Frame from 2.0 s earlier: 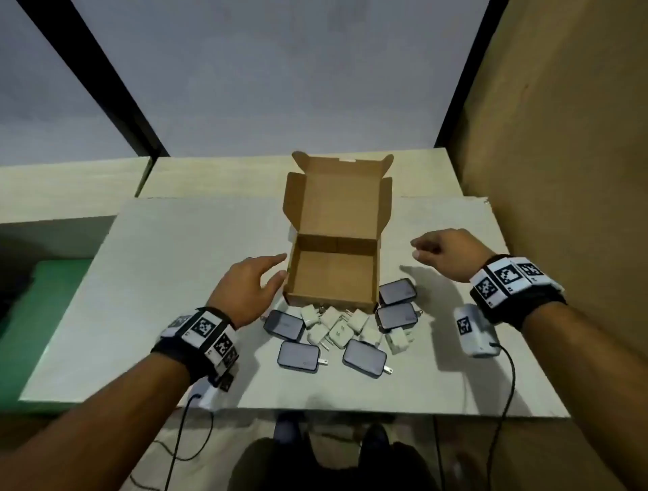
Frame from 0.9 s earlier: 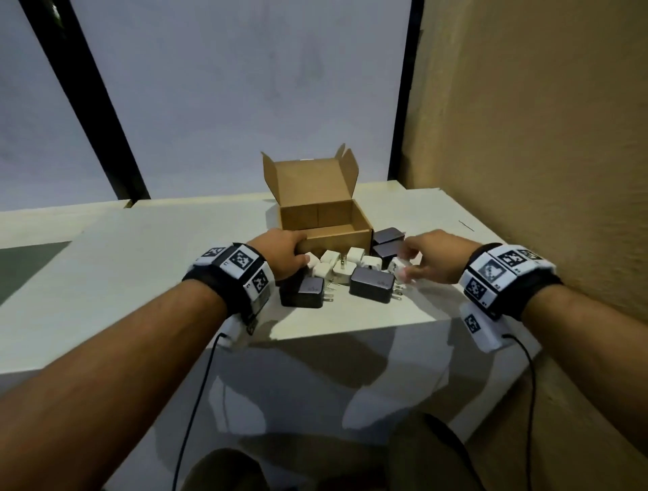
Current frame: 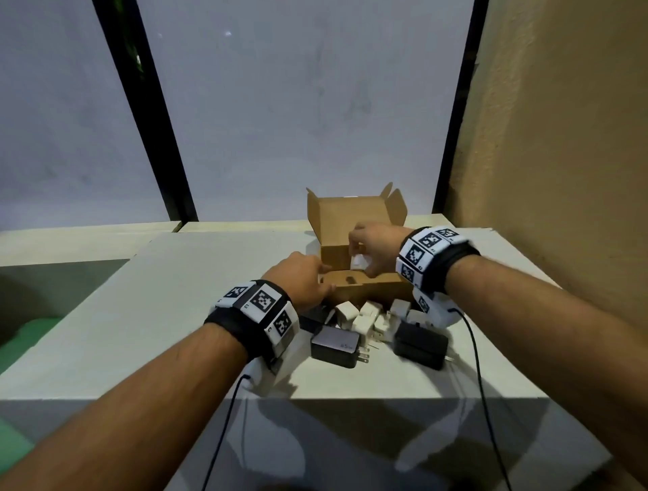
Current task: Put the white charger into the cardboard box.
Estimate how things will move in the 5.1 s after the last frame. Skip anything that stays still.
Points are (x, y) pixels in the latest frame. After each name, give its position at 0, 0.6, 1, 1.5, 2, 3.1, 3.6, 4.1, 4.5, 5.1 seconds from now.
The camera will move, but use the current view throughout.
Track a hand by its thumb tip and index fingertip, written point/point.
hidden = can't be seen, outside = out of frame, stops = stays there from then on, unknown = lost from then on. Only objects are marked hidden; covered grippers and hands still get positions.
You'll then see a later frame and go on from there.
white charger: (359, 260) (359, 274) (340, 268) (333, 269) stops
white charger: (400, 309) (400, 309) (400, 309) (400, 309) (397, 309) (386, 265) (372, 276) (356, 268) (351, 270) (347, 268)
left hand: (336, 284)/(331, 269) (337, 282)/(324, 269) (339, 284)/(320, 274) (338, 286)/(317, 272) (336, 287)/(316, 270) (335, 285)/(317, 269) (338, 285)/(326, 246) (337, 289)/(323, 244) (341, 289)/(326, 247) (344, 299)/(328, 248)
right hand: (365, 274)/(355, 256) (369, 268)/(359, 257) (364, 273)/(344, 269) (369, 267)/(341, 259) (396, 314)/(385, 306) (387, 279)/(376, 253) (381, 277)/(367, 269) (376, 269)/(362, 270) (375, 271)/(357, 268) (372, 271)/(348, 268)

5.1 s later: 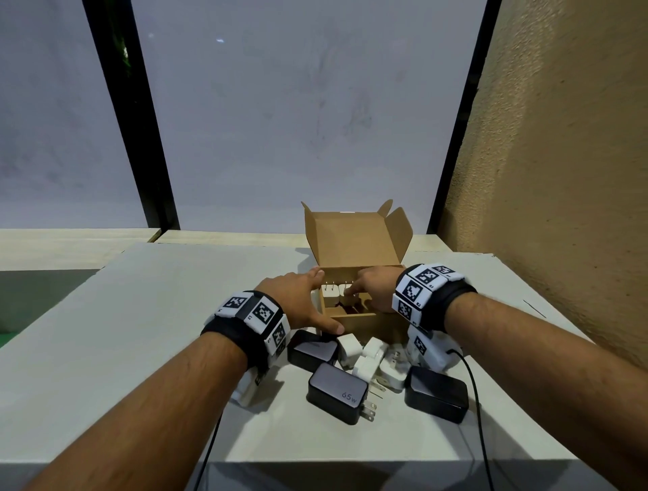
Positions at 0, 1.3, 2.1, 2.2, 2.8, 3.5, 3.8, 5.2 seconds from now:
white charger: hidden (398, 287) (379, 301) (378, 300) (368, 294) stops
white charger: (393, 371) (393, 371) (393, 371) (393, 371) (393, 371) (392, 369) (396, 294) (385, 293)
right hand: (374, 299)/(346, 293) (394, 302)/(389, 278) (400, 296)/(383, 296) (402, 294)/(378, 294) (382, 296)/(369, 291) (391, 361)/(391, 359) (395, 281)/(394, 282) (397, 292)/(391, 292)

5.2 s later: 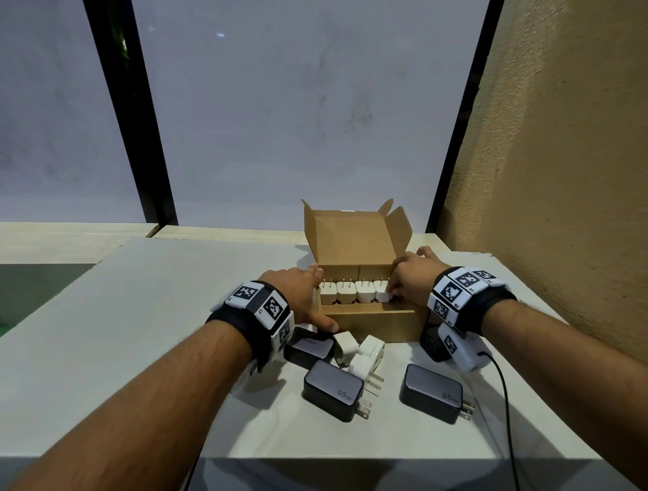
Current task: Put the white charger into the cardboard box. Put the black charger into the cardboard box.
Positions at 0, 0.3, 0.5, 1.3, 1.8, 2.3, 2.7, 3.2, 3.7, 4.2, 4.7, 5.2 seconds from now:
black 65W charger: (431, 393) (431, 393) (431, 393) (393, 294) (348, 293) (337, 299) (335, 299) (329, 303) stops
black 65W charger: (434, 344) (434, 344) (434, 344) (434, 344) (434, 344) (434, 344) (434, 344) (434, 344) (434, 344) (452, 349) (410, 278) (352, 298)
right hand: (394, 290)/(389, 290) (393, 288)/(381, 285) (399, 333)/(390, 324) (398, 308)/(393, 269) (349, 292)/(346, 273) (347, 290)/(334, 281) (338, 290)/(327, 276) (336, 301)/(328, 297) (436, 307)/(429, 305) (466, 370)/(450, 334) (417, 275)/(415, 241) (347, 291)/(351, 270)

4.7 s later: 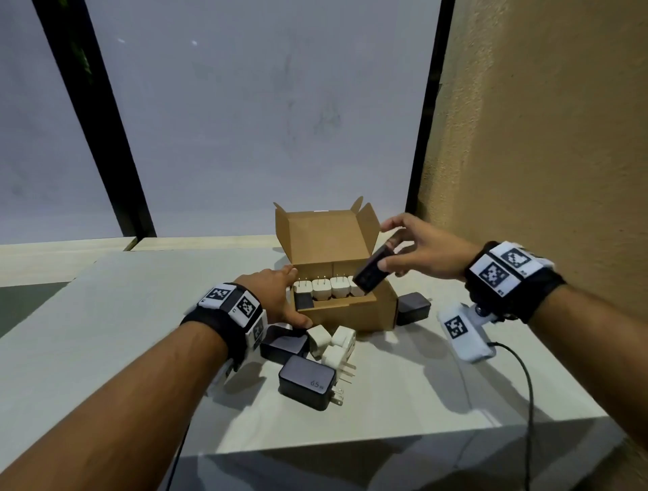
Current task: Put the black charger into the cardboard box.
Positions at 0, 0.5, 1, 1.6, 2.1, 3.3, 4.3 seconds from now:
black 65W charger: (374, 269) (325, 294) (323, 297) stops
black 65W charger: (412, 308) hidden hidden hidden (413, 309) (347, 291) (339, 298)
right hand: (380, 266)/(379, 235) (320, 288)/(325, 267) (321, 289)/(317, 289) (359, 268)/(341, 267) (422, 325)/(408, 287) (343, 288)/(347, 268) (349, 291)/(337, 276)

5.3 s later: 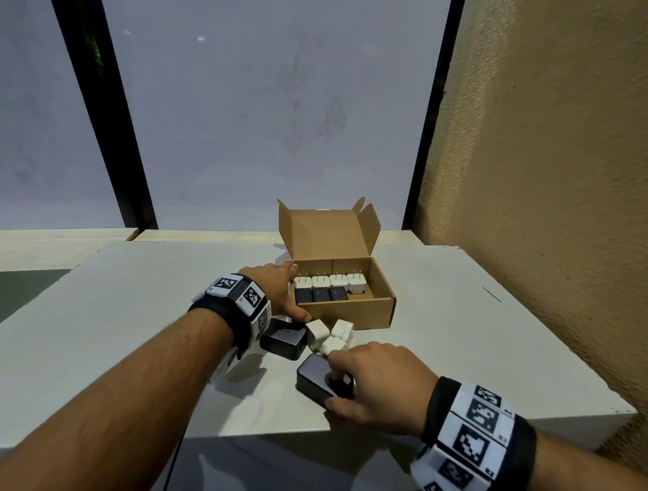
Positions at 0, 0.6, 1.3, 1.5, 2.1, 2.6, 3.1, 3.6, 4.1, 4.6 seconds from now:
black 65W charger: (323, 381) (362, 268) (357, 290) stops
black 65W charger: (283, 338) (283, 338) (283, 338) (283, 338) (283, 338) (283, 338) (283, 339) (300, 373) (315, 345) (368, 263)
right hand: (319, 404)/(326, 381) (359, 251)/(362, 241) (353, 281)/(348, 268) (366, 279)/(355, 260) (362, 284)/(352, 277) (360, 288)/(351, 284) (305, 363)/(285, 345) (298, 385)/(279, 344) (295, 377)/(294, 331) (359, 271)/(352, 246)

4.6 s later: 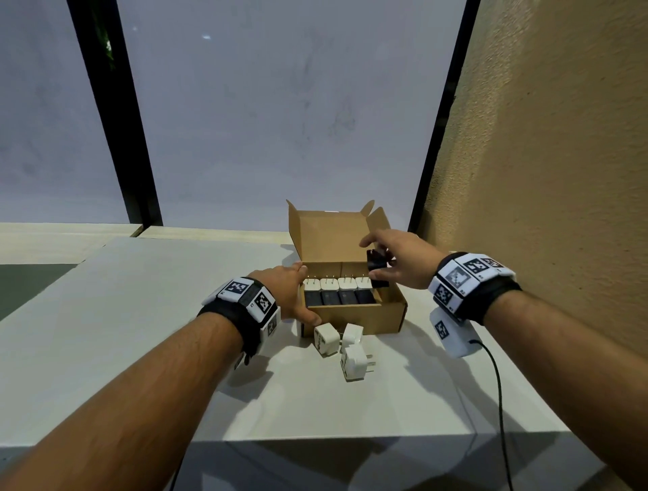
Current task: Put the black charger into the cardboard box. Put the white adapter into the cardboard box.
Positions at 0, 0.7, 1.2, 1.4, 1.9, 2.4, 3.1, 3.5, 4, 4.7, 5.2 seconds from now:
black 65W charger: (378, 267) (384, 290) (382, 291) (383, 293) (382, 296) hidden hidden hidden hidden hidden hidden
white plug adapter: (353, 362) (353, 362) (353, 362) (353, 362) (353, 362) (353, 362) (357, 287) (323, 265) (320, 261) (314, 279) (315, 281)
right hand: (370, 275)/(363, 250) (377, 291)/(372, 274) (376, 283)/(373, 266) (376, 284)/(372, 281) (384, 285)/(369, 288) (343, 333)/(337, 324) (350, 308)/(348, 276) (314, 275)/(314, 257) (317, 279)/(318, 254) (311, 281)/(311, 271) (331, 319)/(320, 320)

